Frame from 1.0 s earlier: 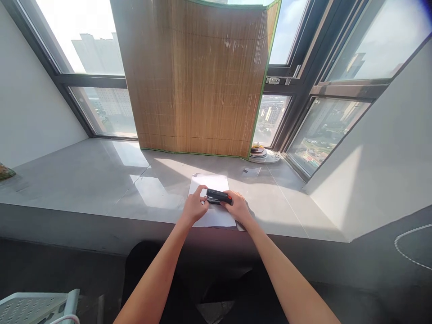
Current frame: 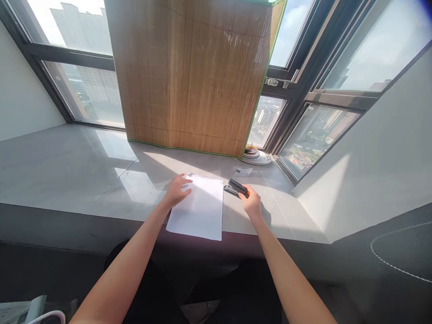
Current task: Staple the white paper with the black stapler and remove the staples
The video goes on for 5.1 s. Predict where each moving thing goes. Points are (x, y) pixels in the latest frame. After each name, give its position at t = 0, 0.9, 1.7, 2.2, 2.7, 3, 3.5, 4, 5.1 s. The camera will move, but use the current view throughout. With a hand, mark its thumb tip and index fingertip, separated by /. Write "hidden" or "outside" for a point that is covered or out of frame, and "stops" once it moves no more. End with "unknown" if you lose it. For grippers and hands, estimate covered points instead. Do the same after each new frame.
black stapler: (236, 188) (235, 191) (231, 188) (229, 188) (228, 188) (228, 188) (227, 189) hidden (216, 189)
white paper: (198, 207) (197, 215) (199, 222) (201, 225) (201, 224) (201, 224) (202, 223) (200, 222) (202, 208)
left hand: (188, 189)/(192, 183) (187, 189)/(194, 186) (197, 196)/(201, 192) (199, 198)/(201, 193) (199, 198)/(201, 193) (199, 198)/(202, 193) (199, 198)/(202, 193) (198, 197)/(201, 191) (193, 189)/(195, 187)
right hand: (240, 193)/(239, 188) (239, 194)/(236, 187) (233, 180)/(228, 183) (231, 182)/(228, 188) (230, 183)/(228, 190) (229, 183)/(228, 190) (226, 186)/(226, 193) unknown

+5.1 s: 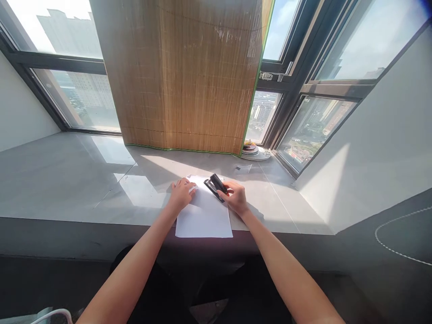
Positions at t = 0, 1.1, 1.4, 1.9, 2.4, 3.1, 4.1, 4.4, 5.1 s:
black stapler: (217, 187) (246, 189) (248, 192) (248, 192) (248, 192) (180, 187) (171, 185) stops
white paper: (204, 208) (242, 201) (242, 202) (242, 202) (242, 202) (169, 201) (159, 197) stops
left hand: (193, 189)/(196, 186) (182, 186)/(186, 184) (166, 186)/(167, 183) (127, 183)/(117, 180) stops
right hand: (219, 190)/(219, 186) (249, 195)/(250, 195) (271, 186)/(268, 188) (269, 191)/(268, 194) (237, 177)/(238, 167) (173, 172)/(179, 164) (265, 195)/(261, 187) stops

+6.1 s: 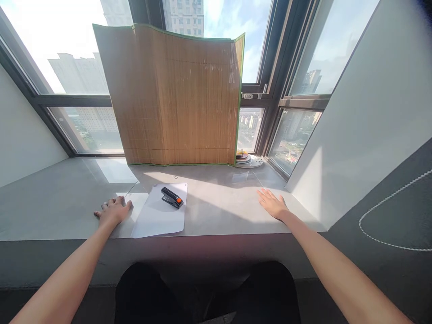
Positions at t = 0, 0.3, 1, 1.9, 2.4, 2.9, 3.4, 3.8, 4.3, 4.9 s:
black stapler: (172, 198) (172, 198) (172, 198) (210, 201) (219, 201) stops
white paper: (162, 211) (162, 211) (163, 210) (204, 213) (214, 212) stops
left hand: (131, 201)/(122, 198) (130, 200)/(122, 199) (155, 206)/(157, 200) (206, 213)/(201, 197) (211, 209)/(208, 198) (198, 206)/(204, 202) (200, 207)/(202, 201) (204, 211)/(203, 200) stops
right hand: (261, 199)/(257, 191) (261, 199)/(257, 192) (261, 199)/(257, 192) (261, 199)/(258, 192) (260, 199)/(257, 192) (259, 199)/(256, 194) (221, 202)/(219, 201) (222, 203)/(217, 198) (229, 200)/(220, 201) (229, 197)/(220, 201)

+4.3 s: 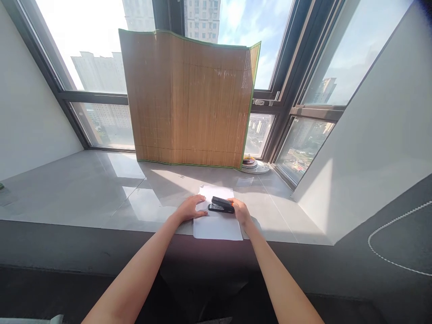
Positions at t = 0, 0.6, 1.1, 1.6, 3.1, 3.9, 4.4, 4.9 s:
black stapler: (221, 205) (222, 205) (221, 205) (220, 206) (212, 208) (215, 204) (221, 200) (214, 198)
left hand: (207, 213)/(207, 201) (207, 214)/(206, 200) (207, 213)/(207, 200) (207, 214)/(207, 201) (192, 195)/(200, 194) (200, 201)/(203, 196) (195, 198)/(193, 195) (200, 200)/(196, 196)
right hand: (233, 203)/(225, 203) (234, 200)/(225, 204) (231, 203)/(225, 204) (232, 203)/(225, 202) (222, 214)/(212, 211) (225, 209)/(220, 204) (223, 205)/(224, 201) (218, 197)/(218, 192)

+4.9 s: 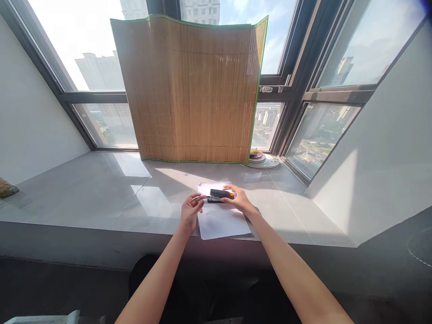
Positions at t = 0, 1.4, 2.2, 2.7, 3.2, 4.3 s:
black stapler: (220, 196) (221, 196) (221, 196) (221, 196) (221, 196) (221, 184)
strip of staples: (186, 174) (186, 174) (186, 173) (191, 171) (200, 176) (206, 179)
strip of staples: (202, 197) (246, 173) (245, 175) (244, 176) (246, 173) (243, 171)
left hand: (205, 200)/(200, 195) (208, 206)/(203, 201) (183, 175)/(187, 173) (190, 173)/(190, 173) (204, 176)/(205, 175) (210, 180)/(210, 181)
right hand: (223, 196)/(224, 190) (245, 175)/(242, 174) (244, 177)/(242, 176) (244, 177)/(242, 175) (242, 172)/(242, 171) (222, 185)/(218, 181)

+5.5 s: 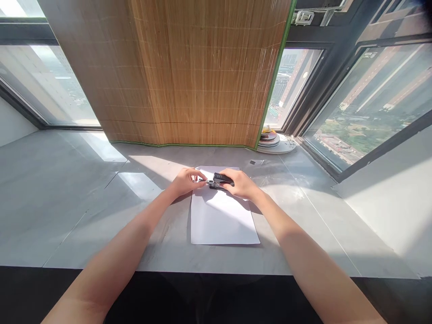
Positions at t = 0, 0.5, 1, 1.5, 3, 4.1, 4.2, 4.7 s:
black stapler: (221, 182) (221, 181) (220, 181) (218, 186) (255, 194) (238, 194) (225, 194) (183, 197)
white paper: (221, 206) (221, 206) (221, 206) (221, 206) (264, 214) (244, 213) (228, 214) (181, 220)
left hand: (205, 183)/(206, 181) (202, 183)/(202, 183) (203, 181)/(202, 179) (209, 187)/(206, 181) (197, 174)/(192, 178) (133, 151)/(137, 167) (137, 152)/(139, 167) (138, 154)/(139, 168)
right hand: (223, 184)/(217, 178) (223, 184)/(217, 178) (219, 184)/(216, 179) (219, 189)/(213, 184) (257, 200)/(254, 197) (231, 167)/(231, 159) (219, 167)/(219, 159) (179, 169)/(177, 160)

